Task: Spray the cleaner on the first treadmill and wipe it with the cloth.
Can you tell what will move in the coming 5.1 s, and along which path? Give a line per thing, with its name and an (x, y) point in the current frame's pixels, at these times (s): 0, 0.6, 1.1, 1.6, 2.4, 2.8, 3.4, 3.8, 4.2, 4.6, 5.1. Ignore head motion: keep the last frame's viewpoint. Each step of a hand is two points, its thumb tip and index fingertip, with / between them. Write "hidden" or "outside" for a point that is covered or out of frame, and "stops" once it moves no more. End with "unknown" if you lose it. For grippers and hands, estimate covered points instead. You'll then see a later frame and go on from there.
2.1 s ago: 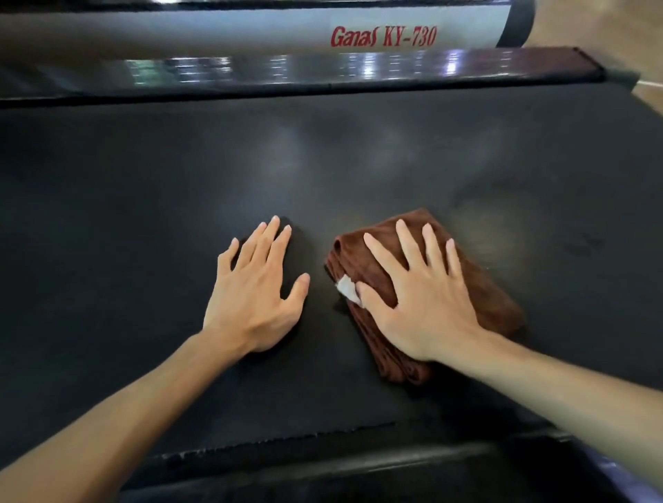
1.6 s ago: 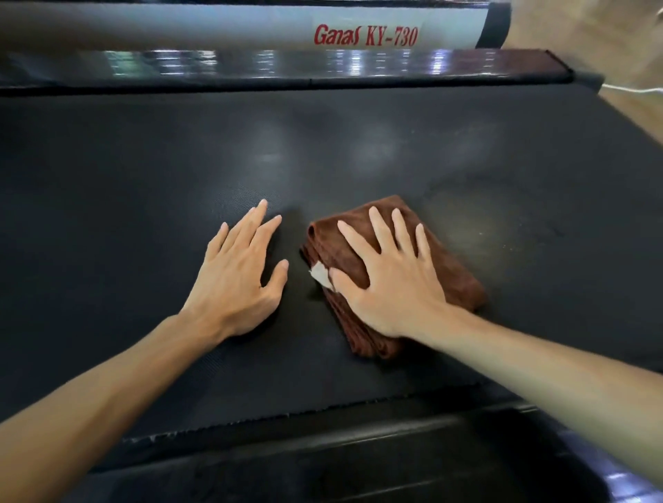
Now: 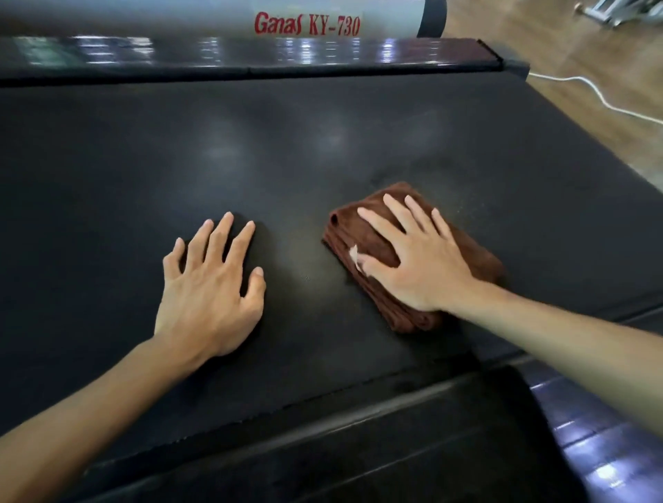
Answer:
folded brown cloth: (410, 257) (387, 226) (383, 215) (381, 212) (395, 248) (378, 239) (376, 188) (380, 190) (348, 190) (326, 170) (320, 159)
left hand: (256, 267)/(246, 221) (257, 267)/(245, 222) (259, 268)/(247, 222) (261, 268)/(248, 222) (260, 266)/(249, 222) (261, 266)/(250, 221) (248, 197)/(213, 159) stops
right hand: (358, 253)/(364, 206) (332, 221)/(345, 184) (330, 214)/(339, 177) (330, 213)/(338, 176) (353, 251)/(354, 199) (339, 249)/(335, 199) (323, 172)/(350, 147) (331, 180)/(350, 151) (301, 185)/(317, 150) (280, 166)/(294, 137) (283, 155)/(289, 128)

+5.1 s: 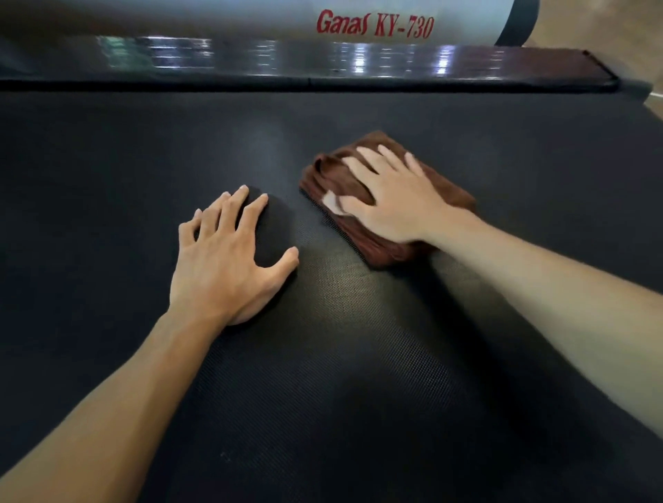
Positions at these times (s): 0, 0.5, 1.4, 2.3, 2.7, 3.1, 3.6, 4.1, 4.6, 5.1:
folded brown cloth: (383, 198) (377, 188) (353, 155) (367, 237) (342, 240) (294, 282) (335, 422) (603, 361) (626, 386) (625, 384)
left hand: (296, 247)/(260, 194) (294, 241)/(262, 195) (295, 243)/(261, 194) (231, 306)/(200, 247) (134, 362)/(100, 293) (95, 384)/(82, 301) (142, 322)/(126, 254) (493, 365)/(463, 283) (511, 358)/(491, 283) (502, 350)/(487, 286)
right hand: (340, 193)/(349, 156) (337, 178)/(347, 145) (311, 147)/(315, 120) (317, 226)/(317, 188) (292, 230)/(290, 194) (242, 286)/(226, 243) (273, 449)/(264, 360) (552, 340)/(547, 284) (571, 368)/(567, 302) (569, 360)/(576, 297)

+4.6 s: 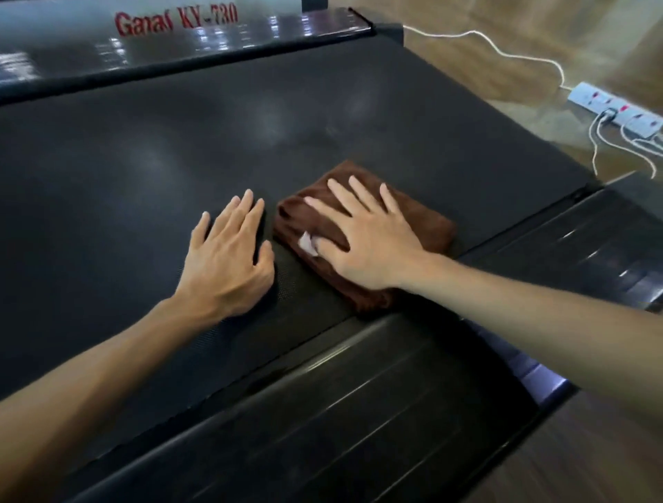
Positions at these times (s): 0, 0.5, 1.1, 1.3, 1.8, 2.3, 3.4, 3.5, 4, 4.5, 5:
folded brown cloth: (362, 233) (363, 232) (365, 250) (398, 204) (395, 216) (404, 221) (406, 157) (402, 154) (453, 191) (456, 186) (482, 185)
left hand: (267, 240)/(256, 195) (263, 238)/(256, 199) (262, 236)/(255, 199) (262, 237)/(256, 200) (261, 237)/(253, 202) (296, 230)/(278, 191) (377, 200)/(340, 172) (375, 194)/(338, 166) (377, 193)/(342, 164) (386, 202)/(343, 169) (397, 203)/(359, 171)
right hand: (318, 233)/(314, 191) (317, 229)/(320, 186) (315, 252)/(324, 201) (357, 194)/(381, 161) (353, 211)/(361, 174) (365, 214)/(379, 177) (371, 156)/(365, 125) (366, 150)/(361, 118) (413, 193)/(406, 147) (424, 197)/(401, 154) (458, 194)/(427, 152)

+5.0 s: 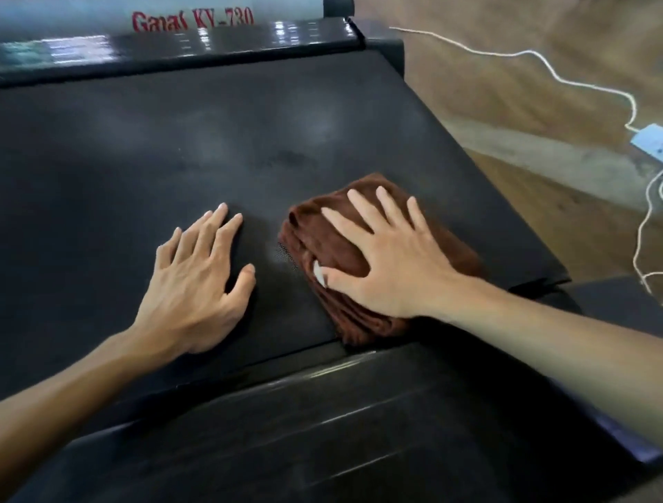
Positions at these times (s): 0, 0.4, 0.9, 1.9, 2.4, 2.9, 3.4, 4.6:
folded brown cloth: (376, 258) (349, 258) (376, 244) (425, 253) (370, 244) (376, 245) (173, 304) (262, 252)
left hand: (249, 265)/(237, 214) (249, 266)/(237, 215) (249, 269)/(235, 218) (300, 272)/(294, 223) (279, 268)/(281, 222) (401, 237)/(397, 195) (210, 303)/(183, 233) (206, 257)/(182, 203)
right hand: (321, 268)/(326, 203) (296, 271)/(299, 208) (326, 254)/(333, 195) (366, 252)/(381, 196) (310, 245)/(313, 200) (437, 151)/(415, 143) (337, 247)/(314, 216) (265, 226)/(242, 171)

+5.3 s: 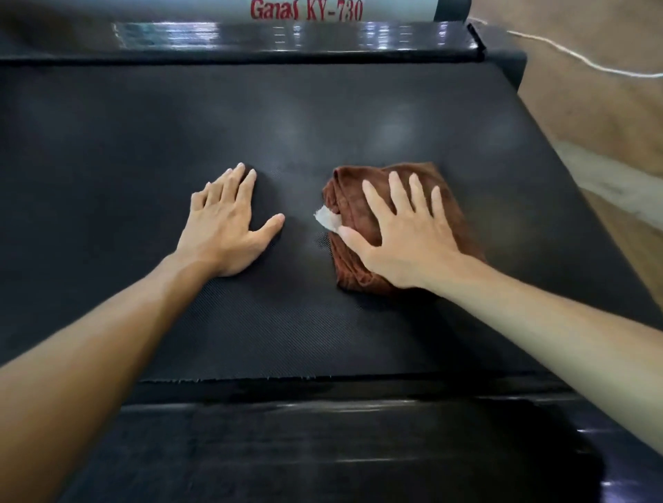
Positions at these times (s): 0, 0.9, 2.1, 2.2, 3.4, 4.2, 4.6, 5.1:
folded brown cloth: (399, 226) (341, 146) (368, 161) (362, 139) (346, 175) (375, 150) stops
left hand: (280, 214)/(249, 169) (270, 206)/(246, 169) (269, 206)/(246, 169) (269, 206)/(247, 168) (266, 212)/(245, 171) (269, 218)/(246, 175) (270, 154)/(238, 122) (264, 161)/(236, 126)
right hand: (343, 224)/(368, 179) (291, 148)/(307, 121) (312, 156)/(340, 126) (306, 129)/(340, 107) (303, 185)/(313, 145) (331, 156)/(357, 121) (331, 156)/(357, 124) (330, 155)/(355, 127)

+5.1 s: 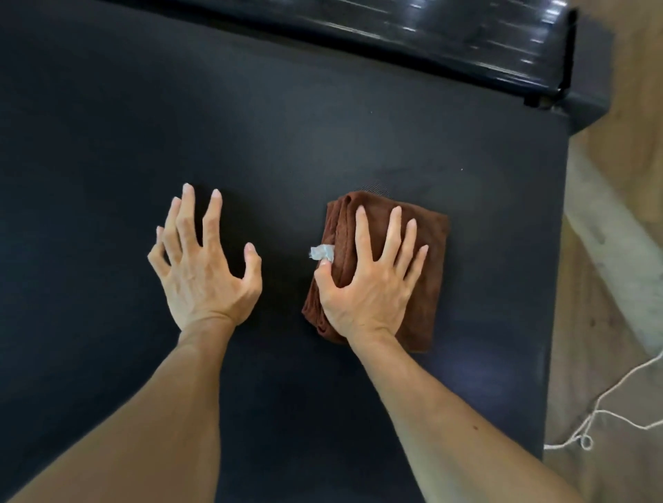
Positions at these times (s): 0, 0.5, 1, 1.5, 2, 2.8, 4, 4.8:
folded brown cloth: (378, 272) (329, 141) (378, 150) (298, 107) (326, 146) (416, 190) (435, 140) (426, 232)
right hand: (327, 260)/(365, 212) (270, 145)/(293, 88) (327, 152)/(340, 102) (246, 116)/(244, 67) (277, 154)/(282, 107) (371, 172)/(406, 134) (393, 125)/(423, 88) (382, 214)/(418, 174)

